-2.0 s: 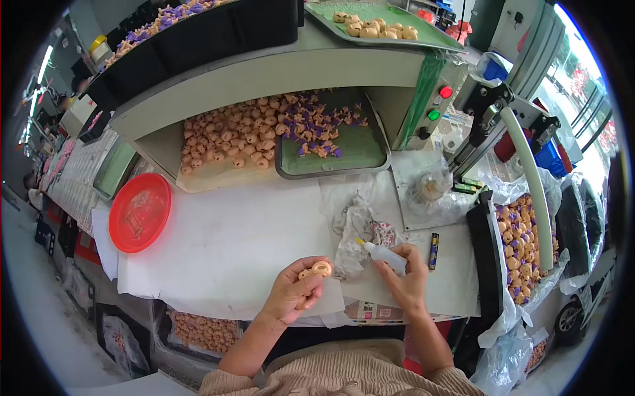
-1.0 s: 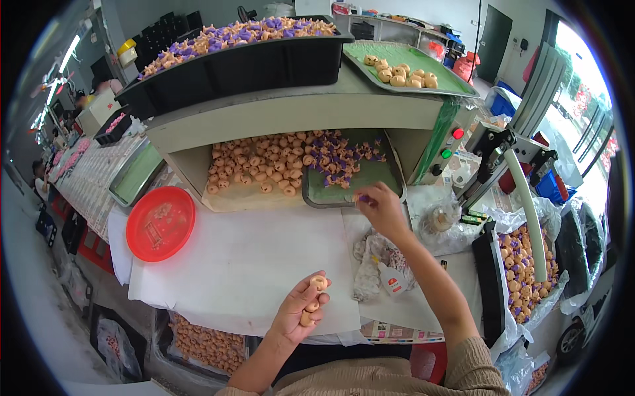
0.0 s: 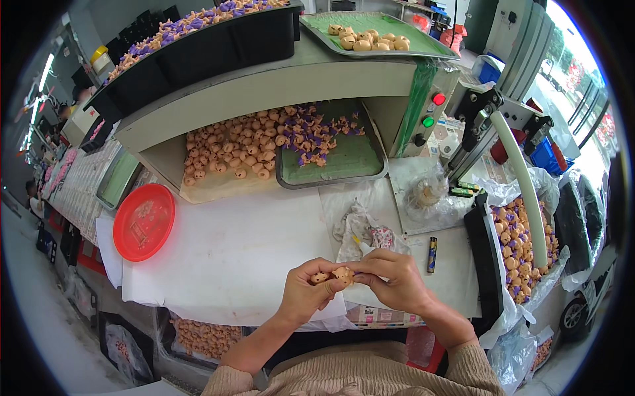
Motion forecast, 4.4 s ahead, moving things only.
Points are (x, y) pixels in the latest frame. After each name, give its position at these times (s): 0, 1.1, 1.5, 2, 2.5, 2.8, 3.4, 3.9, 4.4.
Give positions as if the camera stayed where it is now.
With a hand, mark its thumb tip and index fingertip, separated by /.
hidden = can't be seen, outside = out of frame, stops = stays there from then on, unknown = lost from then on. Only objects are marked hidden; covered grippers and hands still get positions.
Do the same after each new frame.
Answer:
white glue bottle with yellow nozzle: (367, 248) (367, 248) (367, 248) (367, 248) (367, 248) (367, 248) (380, 262) (393, 266) (383, 278)
pale press lever handle: (527, 183) (527, 183) (527, 183) (527, 183) (509, 48) (538, 175) (531, 180) stops
assembled doll with purple body: hidden (438, 190) (498, 214) hidden hidden hidden hidden hidden hidden
peach doll head: (338, 276) (329, 248) (385, 221) (450, 197) (452, 197) (445, 193) hidden hidden hidden
purple doll body: (352, 274) (319, 237) (376, 210) (446, 187) (450, 188) hidden hidden hidden hidden
peach doll head: hidden hidden hidden hidden hidden hidden (324, 236) (335, 261) (338, 263)
left hand: (344, 282)/(344, 271) (318, 251)/(328, 240) (378, 219)/(383, 216) (454, 194)/(447, 186) (449, 202)/(445, 192) (413, 190)/(413, 191) (316, 237)/(327, 225) (330, 267)/(330, 250) (331, 268)/(337, 254)
right hand: (359, 278)/(348, 265) (458, 210)/(458, 197) (488, 217)/(486, 207) (513, 210)/(517, 193) (514, 53)/(513, 46) (560, 243)/(555, 197) (380, 271)/(390, 250) (382, 276)/(393, 260) (367, 285)/(384, 267)

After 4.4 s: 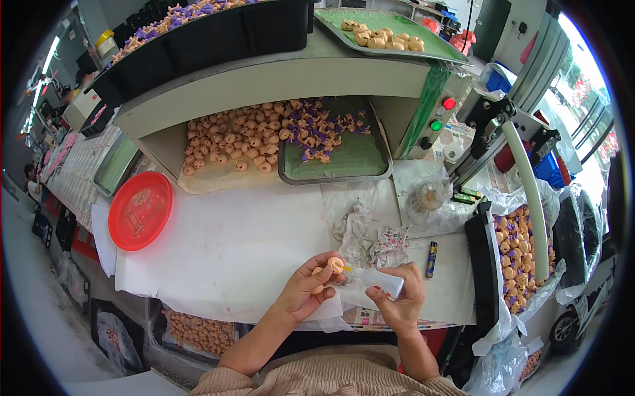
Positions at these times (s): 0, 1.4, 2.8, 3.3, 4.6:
white glue bottle with yellow nozzle: (380, 282) (389, 286) (373, 259) stops
pale press lever handle: (533, 194) (533, 194) (533, 194) (533, 194) (519, 59)
peach doll head: (335, 264) (341, 265) (272, 275) (320, 272) (364, 262)
purple doll body: hidden hidden (305, 154) (334, 267) (362, 247)
left hand: (328, 269)/(334, 254) (335, 276)/(336, 256) (263, 278)/(275, 264) (315, 279)/(319, 263) (354, 264)/(355, 256)
right hand: (365, 289)/(383, 272) (375, 289)/(393, 275) (306, 161)/(295, 154) (334, 276)/(333, 257) (551, 67)/(539, 51)

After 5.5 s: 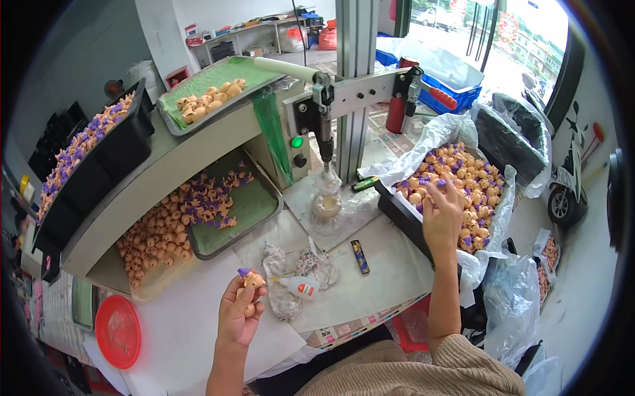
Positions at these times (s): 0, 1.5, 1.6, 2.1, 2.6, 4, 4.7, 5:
white glue bottle with yellow nozzle: (302, 287) (302, 287) (302, 287) (299, 282) (298, 283) (290, 317) (281, 318) (276, 318)
pale press lever handle: (286, 68) (403, 127) (386, 159) (391, 149) stops
peach doll head: (254, 280) (326, 200) stops
peach doll head: hidden hidden hidden (238, 296) (241, 317) (246, 315) stops
peach doll head: hidden hidden hidden (238, 315) (243, 338) stops
left hand: (250, 285)/(252, 270) (323, 213)/(310, 206) (307, 221)/(297, 214) (233, 295)/(242, 281) (233, 319)/(242, 305) (242, 321)/(243, 306) stops
right hand: (427, 199)/(426, 183) (444, 110)/(408, 118) (410, 211)/(388, 193) (287, 297)/(286, 280) (280, 302)/(281, 284) (278, 326)/(276, 309) unknown

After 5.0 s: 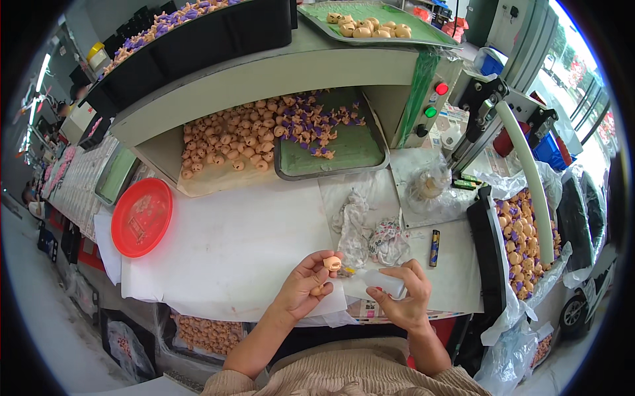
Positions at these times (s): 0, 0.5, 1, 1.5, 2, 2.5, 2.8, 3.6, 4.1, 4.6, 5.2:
white glue bottle with yellow nozzle: (384, 283) (379, 253) stops
pale press lever handle: (533, 176) (533, 176) (533, 176) (533, 176) (533, 176) (533, 176) (533, 176) (554, 64) (469, 45) stops
peach doll head: (434, 187) (434, 187) (434, 187) (434, 187) (434, 187) (434, 187) (434, 187) (434, 187) (434, 187) (528, 225) hidden
purple doll body: hidden hidden hidden hidden hidden hidden hidden (440, 175) (440, 175) (545, 218) hidden
peach doll head: (332, 263) (309, 264) (291, 277) (275, 264) (308, 265) (312, 271) (312, 274) (331, 261) (311, 258) (377, 237) (453, 186)
purple doll body: hidden hidden (317, 150) (309, 183) (326, 264) (326, 265) (326, 267) (330, 247) (305, 246) (365, 223) (448, 179)
peach doll head: (316, 290) (297, 291) (280, 304) (268, 291) hidden hidden hidden hidden (293, 285) (346, 266) hidden
left hand: (326, 271)/(331, 254) (296, 264)/(313, 255) (277, 276)/(296, 267) (267, 264)/(284, 252) (306, 272)/(312, 252) (312, 278)/(319, 259) (310, 279)/(319, 262) (326, 265)/(328, 253) (307, 262)/(310, 248) (370, 239)/(373, 229) (451, 189)/(448, 174)
right hand: (369, 291)/(385, 273) (370, 261)/(384, 251) (325, 152)/(326, 146) (312, 193)/(307, 182) (330, 268)/(324, 255) (327, 270)/(324, 259) (327, 272)/(321, 261) (552, 55)/(540, 36) (452, 199)/(451, 189) (530, 221)/(535, 210) (513, 224)/(513, 215)

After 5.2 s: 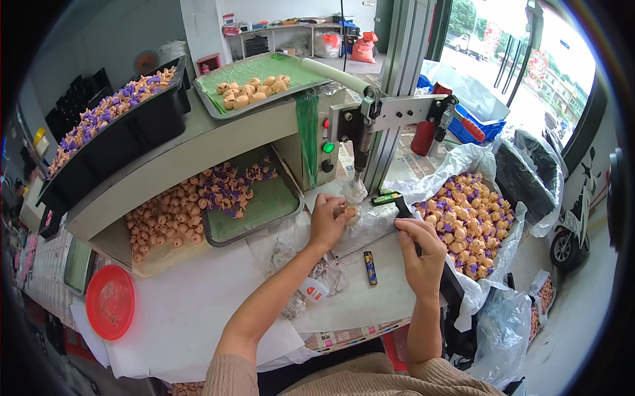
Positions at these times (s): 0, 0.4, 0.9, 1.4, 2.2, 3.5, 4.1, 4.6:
white glue bottle with yellow nozzle: (313, 288) (313, 288) (313, 288) (308, 286) (318, 298) (305, 313) stops
pale press lever handle: (335, 75) (335, 75) (416, 178) stops
peach doll head: hidden hidden hidden (246, 289) (248, 313) (252, 312) stops
left hand: (352, 213)/(345, 201) (353, 218)/(346, 206) (304, 222)/(302, 214) (240, 288)/(247, 279) (241, 319)/(245, 303) (250, 319)/(248, 305) (252, 318)/(251, 304) (252, 318)/(253, 304)
right hand: (406, 231)/(403, 222) (379, 93)/(395, 68) (449, 223)/(445, 191) (300, 300)/(303, 283) (285, 316)/(295, 301) (276, 324)/(287, 311) (280, 323)/(291, 310) (285, 319)/(297, 307)

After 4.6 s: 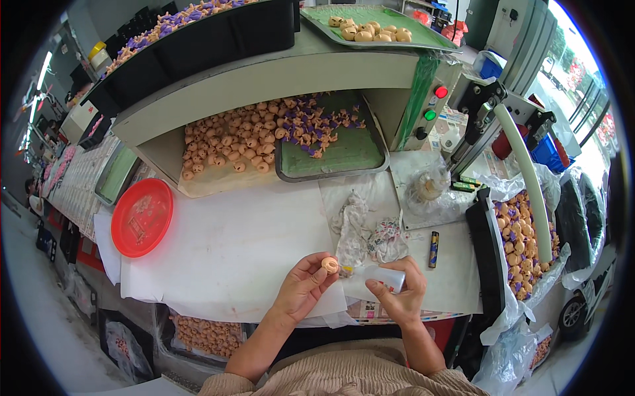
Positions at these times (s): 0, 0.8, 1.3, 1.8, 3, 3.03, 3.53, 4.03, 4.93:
white glue bottle with yellow nozzle: (384, 277) (374, 251) stops
pale press lever handle: (531, 178) (531, 178) (531, 178) (531, 178) (531, 178) (546, 162) (467, 50) stops
peach doll head: (435, 187) (435, 187) (435, 187) (435, 187) (435, 187) (435, 187) (435, 187) (462, 204) hidden
purple doll body: hidden hidden hidden hidden hidden hidden (444, 174) (489, 196) hidden
peach doll head: (329, 265) (286, 267) (265, 271) (300, 257) (311, 247) (312, 246) (316, 256) (351, 236) (453, 188)
purple doll body: hidden hidden (296, 137) (312, 252) (314, 234) (316, 234) (317, 243) (350, 221) (450, 180)
left hand: (324, 271)/(328, 255) (272, 269)/(287, 257) (252, 273)/(266, 259) (292, 262)/(299, 246) (304, 250)/(311, 240) (305, 249)/(313, 240) (306, 258)/(317, 247) (345, 240)/(353, 229) (457, 193)/(454, 180)
right hand: (367, 282)/(383, 271) (339, 186)/(334, 178) (306, 155)/(297, 146) (310, 256)/(307, 242) (503, 158)/(504, 142) (529, 141)/(528, 125) (516, 126)/(520, 118) (472, 205)/(472, 194) (512, 227)/(511, 216)

